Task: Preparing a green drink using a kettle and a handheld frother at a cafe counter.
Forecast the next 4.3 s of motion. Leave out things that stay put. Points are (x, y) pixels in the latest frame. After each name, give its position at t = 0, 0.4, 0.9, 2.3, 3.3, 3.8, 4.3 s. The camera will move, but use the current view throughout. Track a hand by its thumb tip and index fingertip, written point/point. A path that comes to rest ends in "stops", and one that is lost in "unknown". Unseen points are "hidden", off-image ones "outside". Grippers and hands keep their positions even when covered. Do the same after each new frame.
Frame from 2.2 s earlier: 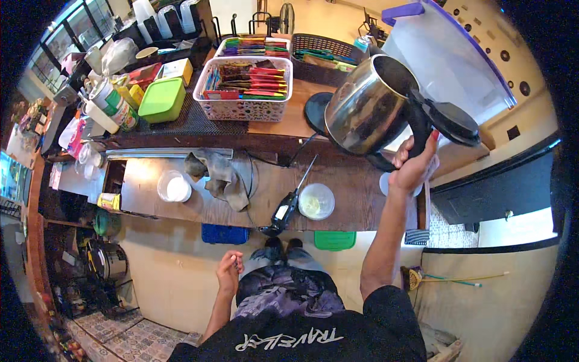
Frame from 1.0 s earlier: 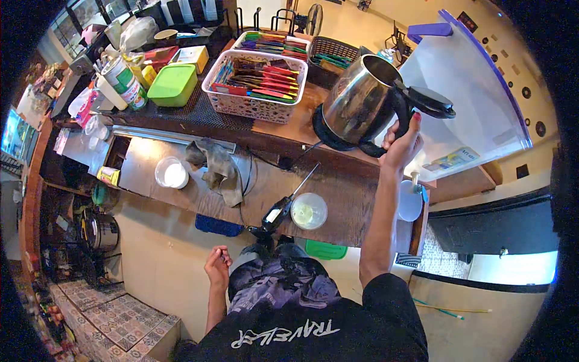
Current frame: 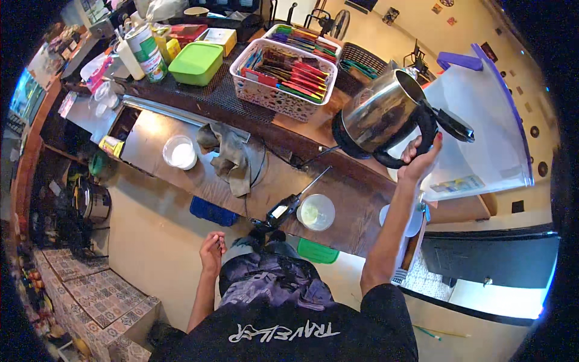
left hand: (214, 235)/(221, 234) (212, 238)/(218, 236) (275, 205)/(276, 197) (339, 161)/(338, 147) (291, 189)/(294, 178) (273, 220)/(274, 210) (280, 224)/(269, 201)
right hand: (442, 135)/(420, 143) (438, 143)/(416, 150) (426, 143)/(411, 149) (409, 84)/(413, 79) (393, 158)/(416, 149) (384, 165)/(389, 158) (364, 220)/(370, 212)

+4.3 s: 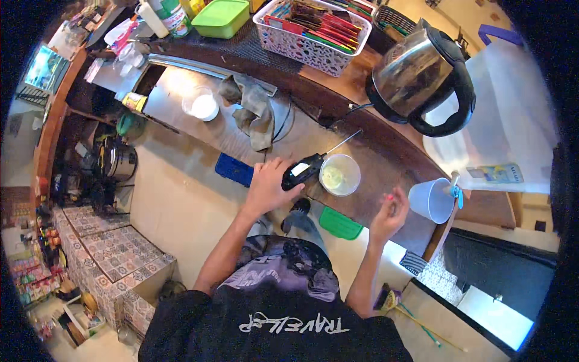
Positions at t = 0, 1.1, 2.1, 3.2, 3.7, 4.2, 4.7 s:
black handheld frother: (301, 172) (248, 154) (425, 135) (441, 147) (414, 137) (395, 150) (391, 153)
left hand: (301, 186)/(292, 160) (260, 168)/(263, 121) (312, 207)/(310, 158) (330, 197)/(322, 158) (327, 195)/(324, 162) (328, 195)/(323, 163) (333, 200)/(326, 162)
right hand: (392, 195)/(400, 188) (274, 158)/(269, 132) (425, 162)/(426, 115) (477, 154)/(437, 103) (432, 163)/(408, 104) (398, 171)/(392, 127) (395, 177)/(390, 129)

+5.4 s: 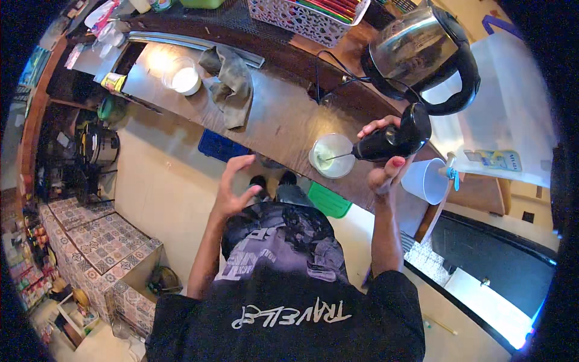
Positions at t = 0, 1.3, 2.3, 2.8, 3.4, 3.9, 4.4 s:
left hand: (262, 190)/(254, 159) (216, 223)/(217, 213) (221, 226)/(222, 218) (218, 224)/(220, 215) (307, 191)/(302, 136) (315, 176)/(312, 126) (315, 177)/(313, 125)
right hand: (401, 164)/(398, 112) (401, 173)/(395, 123) (391, 160)/(389, 111) (392, 166)/(394, 116) (403, 173)/(388, 124) unknown

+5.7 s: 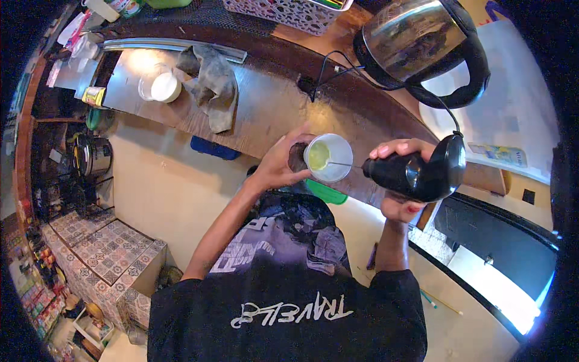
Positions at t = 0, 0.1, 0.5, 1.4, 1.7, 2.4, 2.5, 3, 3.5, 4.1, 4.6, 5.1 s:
black handheld frother: (416, 172) (417, 172) (420, 170) (431, 168) (422, 162) (391, 144) (390, 144) (382, 145) (382, 149) (386, 147) (393, 148) (392, 149)
left hand: (312, 174)/(308, 123) (311, 174)/(307, 123) (311, 173)/(308, 124) (317, 168)/(306, 126) (317, 168)/(309, 127) (305, 175)/(282, 128) (295, 176)/(268, 128) (234, 120)/(218, 91) (238, 105)/(228, 85) (238, 104)/(233, 87) stops
right hand: (415, 223)/(419, 143) (417, 227)/(426, 146) (421, 222)/(427, 141) (438, 220)/(455, 147) (428, 211)/(441, 138) (389, 179)/(388, 118) (385, 181)/(384, 119) (369, 175)/(375, 120) (384, 175)/(401, 119) (386, 174)/(415, 122) (400, 178)/(421, 124) (397, 180)/(421, 126)

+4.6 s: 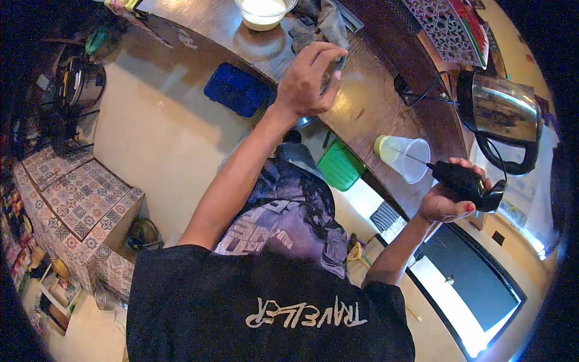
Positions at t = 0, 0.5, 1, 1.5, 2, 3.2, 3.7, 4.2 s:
black handheld frother: (467, 184) (466, 184) (463, 186) (463, 184) (462, 181) (465, 178) (465, 177) (459, 198)
left hand: (337, 71)/(344, 52) (335, 70)/(343, 54) (326, 71)/(334, 53) (315, 67)/(322, 51) (311, 66)/(317, 50) stops
right hand: (474, 211)/(484, 173) (472, 212)/(484, 175) (468, 208)/(475, 168) (459, 208)/(465, 162) (465, 209)/(463, 159) (465, 203)/(453, 153) (459, 208)/(464, 154) (450, 224)/(466, 177)

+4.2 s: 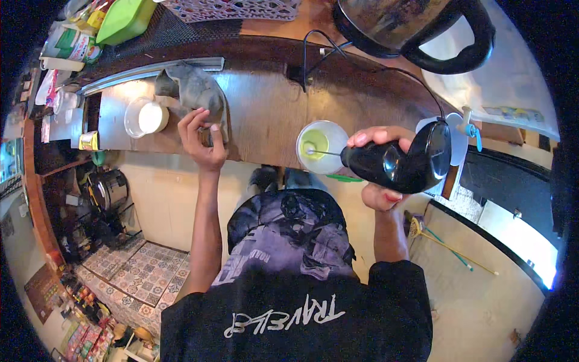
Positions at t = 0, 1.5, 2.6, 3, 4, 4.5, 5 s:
black handheld frother: (398, 161) hidden (388, 139) (388, 138) (384, 158) (383, 155) (382, 152)
left hand: (214, 124)/(207, 111) (212, 123)/(206, 111) (256, 145)/(241, 124) (309, 165)/(303, 121) (306, 165)/(309, 128) stops

